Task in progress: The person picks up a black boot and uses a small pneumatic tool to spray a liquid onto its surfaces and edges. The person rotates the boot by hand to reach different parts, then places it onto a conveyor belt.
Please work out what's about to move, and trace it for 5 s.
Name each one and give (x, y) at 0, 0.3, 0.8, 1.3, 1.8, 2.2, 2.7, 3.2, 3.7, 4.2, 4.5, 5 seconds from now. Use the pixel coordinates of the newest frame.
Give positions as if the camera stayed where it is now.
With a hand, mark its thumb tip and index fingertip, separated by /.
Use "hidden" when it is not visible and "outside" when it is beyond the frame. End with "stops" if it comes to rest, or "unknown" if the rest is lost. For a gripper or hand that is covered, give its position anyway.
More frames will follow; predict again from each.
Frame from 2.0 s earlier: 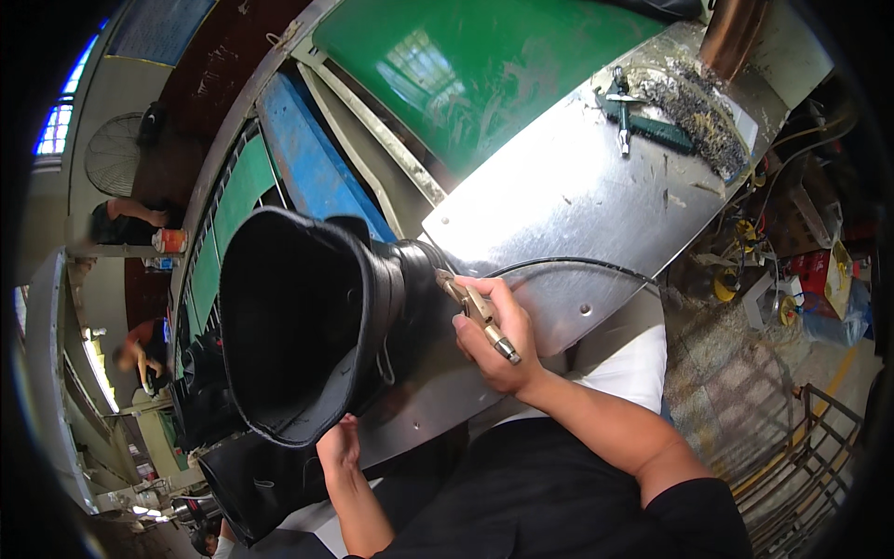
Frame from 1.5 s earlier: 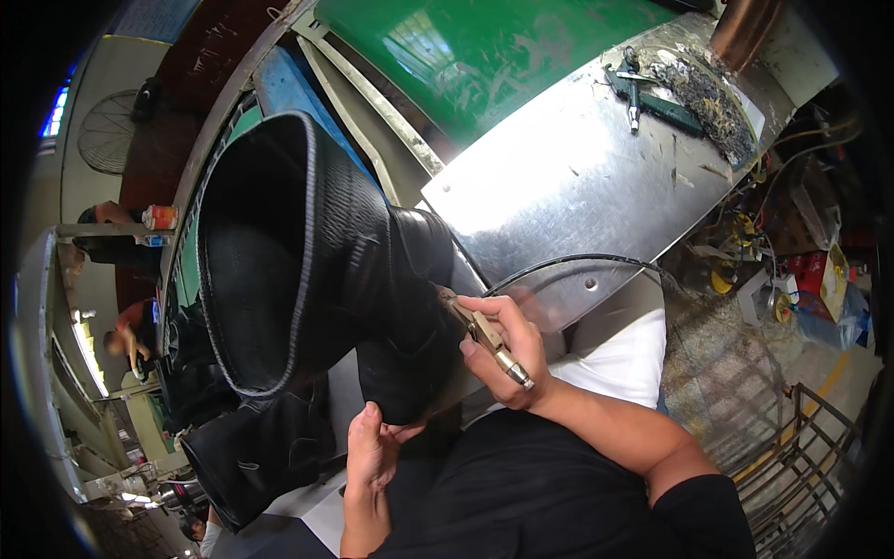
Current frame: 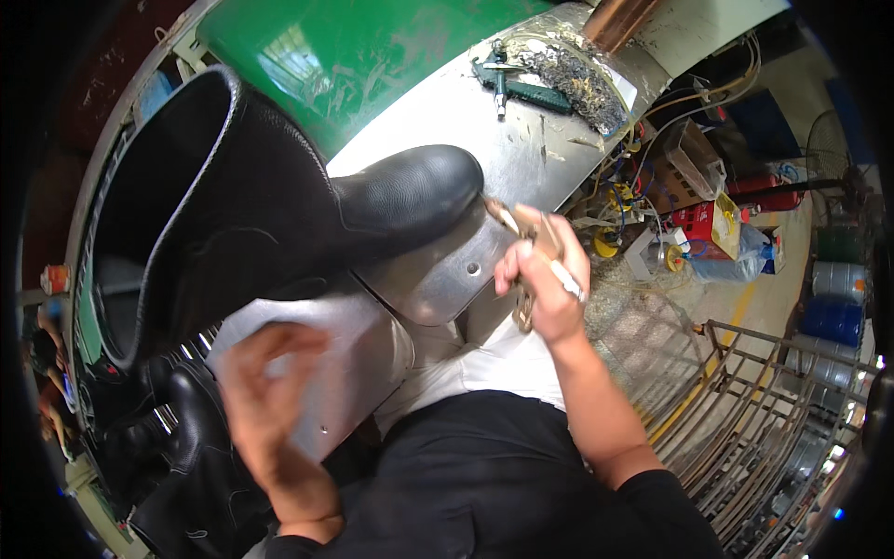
small brass pneumatic spray gun: (532, 252) (501, 197) (530, 174) (543, 165) (543, 160) (548, 154) (534, 156) (534, 169) (328, 193) (411, 194) (424, 266) (425, 267)
black leather boot: (286, 224) (294, 219) outside outside stops
black leather boot: hidden hidden hidden (84, 383) (84, 383) (137, 313) (312, 338) (305, 341) (259, 312) (271, 267) (286, 274) (282, 306)
left hand: (325, 343)/(325, 313) (263, 323)/(242, 284) unknown
right hand: (522, 238)/(514, 215) (478, 181)/(474, 174) (517, 185)/(522, 151) (542, 174)/(543, 141) (528, 156)/(532, 125) (531, 159)/(533, 126) (523, 161)/(523, 129) (521, 173)/(519, 139) (338, 249)/(266, 133) (396, 220)/(382, 158) (417, 287)/(402, 238) (414, 280)/(400, 248)

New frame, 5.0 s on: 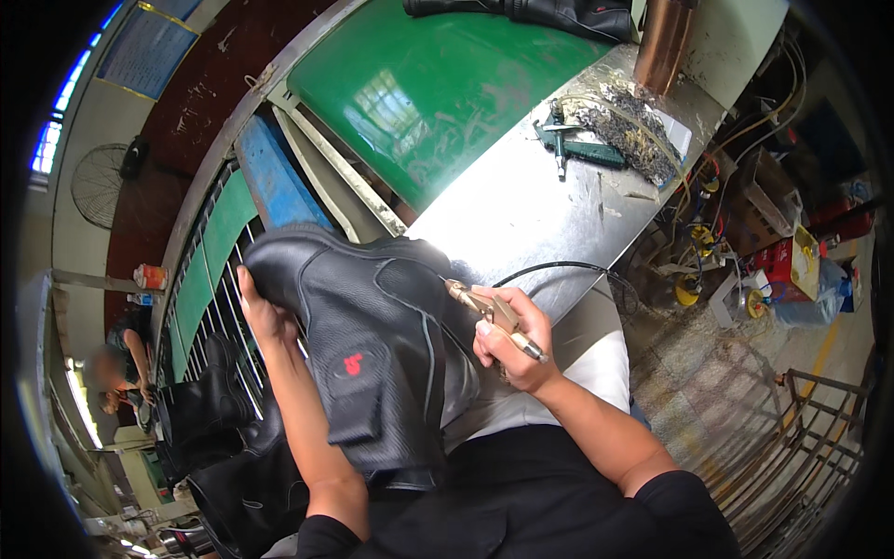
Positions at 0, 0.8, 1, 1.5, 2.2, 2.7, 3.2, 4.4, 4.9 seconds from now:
small brass pneumatic spray gun: (493, 316) (476, 338) (481, 340) (505, 375) (583, 412) (584, 383) (553, 275) (568, 309) (581, 248)
black leather boot: (374, 335) (350, 315) (359, 300) (357, 291) (374, 276) (368, 292) (361, 334) (402, 297) (356, 22)
left hand: (240, 266)/(266, 252) (394, 435)/(430, 432) (402, 432)/(443, 428) (423, 426)/(472, 423) (485, 388)/(546, 398) (519, 364)/(549, 369) (322, 384)/(296, 360) (337, 345)/(344, 288) outside
right hand: (483, 326)/(474, 298) (459, 348)/(461, 310) (464, 353)/(464, 316) (494, 387)/(488, 351) (568, 421)/(564, 388) (569, 387)/(578, 351) (539, 288)/(534, 263) (555, 310)/(554, 285) (564, 259)/(575, 224)

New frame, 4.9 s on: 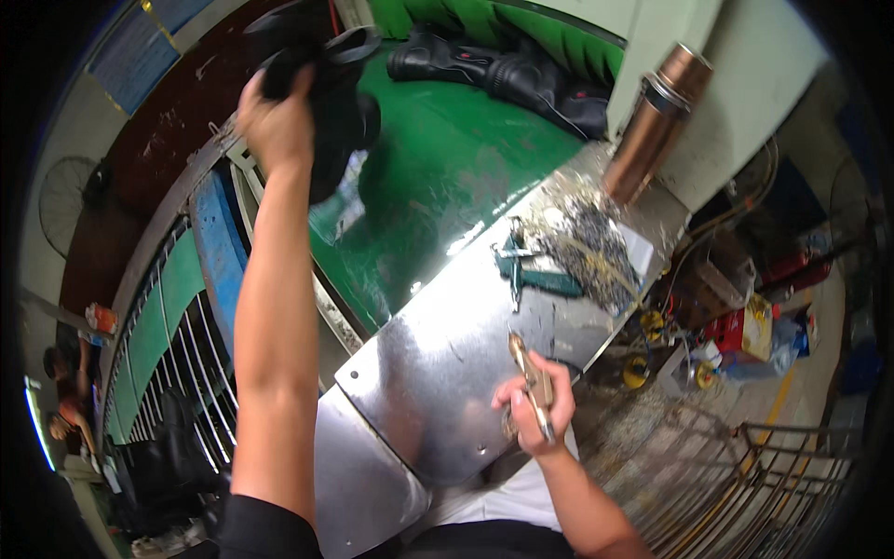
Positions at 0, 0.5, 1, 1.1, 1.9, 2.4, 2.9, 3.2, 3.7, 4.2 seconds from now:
small brass pneumatic spray gun: (532, 384) (556, 376) (542, 360) (549, 364) (541, 369) (519, 433) (371, 421) (397, 424) (427, 456) (420, 442)
black leather boot: (324, 98) (392, 89) stops
black leather boot: hidden (147, 471) (170, 421) (204, 433) (315, 472) (325, 527) (301, 490) (288, 479) (299, 465) (308, 451)
left hand: (310, 78)/(287, 68) (165, 334)/(133, 327) (138, 400)/(142, 413) (196, 448)/(196, 462) (334, 354)/(299, 299) (250, 483)/(205, 363) (214, 393)/(217, 295) (199, 373)/(217, 281) (191, 358)/(219, 283) (200, 399)/(219, 375)
right hand: (515, 396)/(528, 360) (543, 388)/(556, 343) (528, 368)/(538, 333) (536, 371)/(546, 334) (531, 377)/(539, 341) (509, 446)/(508, 397) (356, 442)/(328, 387) (392, 437)/(375, 399) (422, 467)/(408, 437) (407, 451)/(399, 421)

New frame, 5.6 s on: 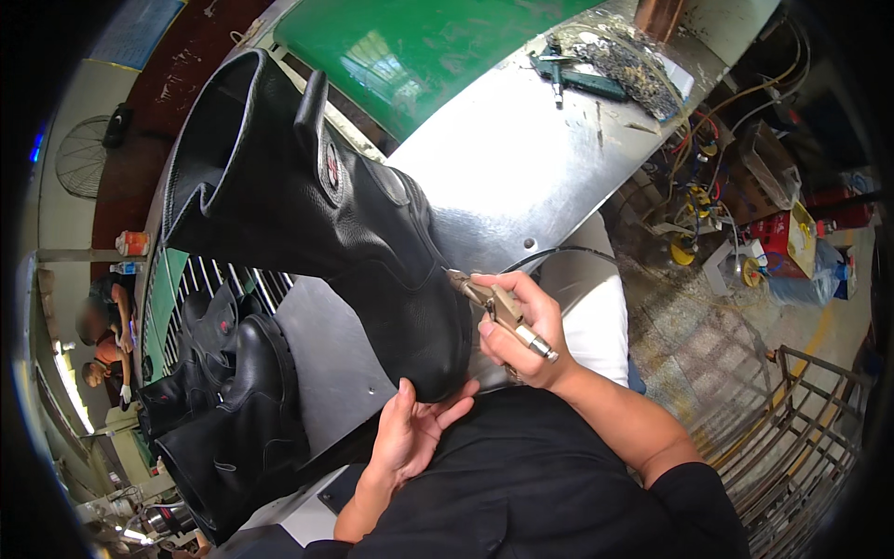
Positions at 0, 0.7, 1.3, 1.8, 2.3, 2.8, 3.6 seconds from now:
small brass pneumatic spray gun: (503, 313) (644, 322) (648, 302) (603, 279) (602, 290) (596, 151) (625, 146)
black leather boot: (335, 231) (386, 187) (374, 173) (358, 254) (350, 247) outside outside
black leather boot: (210, 328) (210, 328) hidden hidden hidden hidden (235, 303)
left hand: (400, 376)/(448, 362) (538, 265)/(614, 284) (293, 204)/(291, 176) (312, 297)/(267, 272) (237, 250)/(236, 220) outside (215, 286)/(198, 314)
right hand: (487, 329)/(476, 286) (625, 328)/(634, 283) (632, 305)/(636, 266) (588, 280)/(593, 241) (584, 303)/(592, 251) (580, 149)/(587, 123) (606, 138)/(611, 109)

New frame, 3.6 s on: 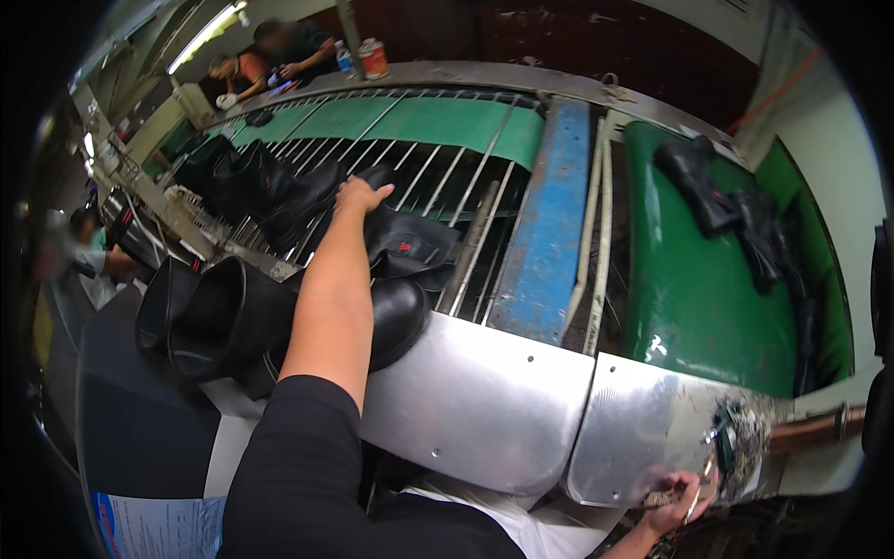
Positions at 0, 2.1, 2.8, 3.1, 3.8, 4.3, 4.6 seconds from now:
small brass pneumatic spray gun: (696, 492) (674, 421) (585, 455) (583, 463) (550, 459) (541, 484) (530, 512)
black leather boot: (398, 238) (574, 418) (487, 367) (447, 352) (452, 280) (486, 304) (501, 318)
left hand: (390, 191)/(348, 179) (661, 324)/(661, 246) (580, 201)/(604, 207) (505, 194)/(541, 210) (368, 401)/(391, 403) (423, 450)/(441, 456) (443, 464)/(465, 471)
right hand: (697, 482)/(713, 467) (653, 421)/(690, 389) (568, 458)/(593, 434) (573, 464)/(587, 442) (538, 455)/(558, 433) (526, 486)/(547, 460) (516, 513)/(536, 488)

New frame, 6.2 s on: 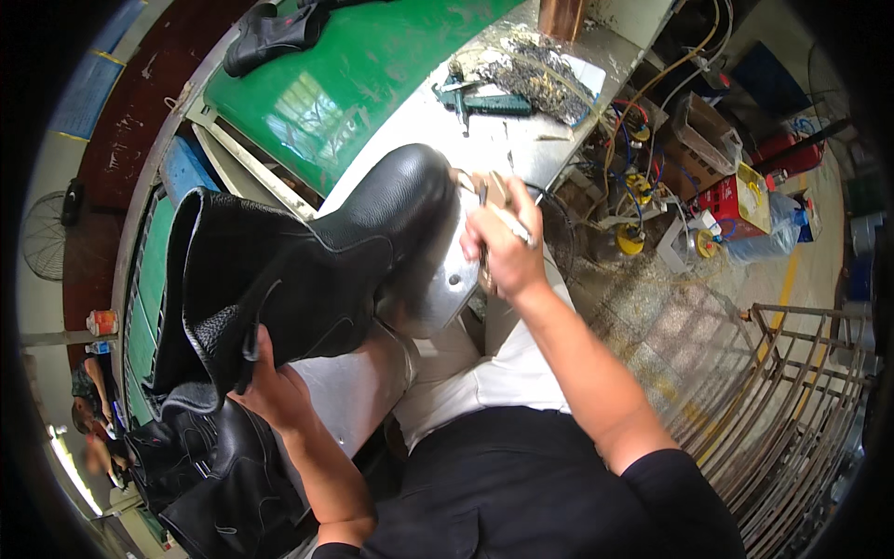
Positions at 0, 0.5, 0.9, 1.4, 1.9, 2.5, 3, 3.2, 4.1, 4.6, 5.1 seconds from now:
small brass pneumatic spray gun: (493, 210) (532, 189) (524, 183) (552, 168) (553, 159) (534, 164) (533, 171) (542, 164) (217, 270) (333, 298) (370, 321)
black leather boot: (307, 279) (282, 262) outside (272, 31) stops
black leather boot: (230, 489) (230, 489) (230, 489) (230, 489) (229, 472) (292, 473) (353, 482) (304, 496) (269, 355) (276, 351) (282, 364)
left hand: (261, 331)/(232, 316) (147, 266)/(162, 233) outside (204, 480)/(178, 484) (251, 524)/(240, 510) (210, 461)/(213, 442) (246, 456)/(240, 437) (216, 517)/(157, 438) (143, 269)/(149, 225) (146, 243)/(162, 210) (147, 269)/(169, 244)
right hand: (473, 212)/(472, 188) (516, 201)/(520, 176) (507, 193)/(518, 156) (532, 171)/(538, 136) (533, 160)/(533, 123) (522, 168)/(526, 136) (517, 176)/(524, 142) (529, 173)/(535, 138) (221, 292)/(185, 250) (333, 316)/(310, 277) (367, 338)/(349, 307)

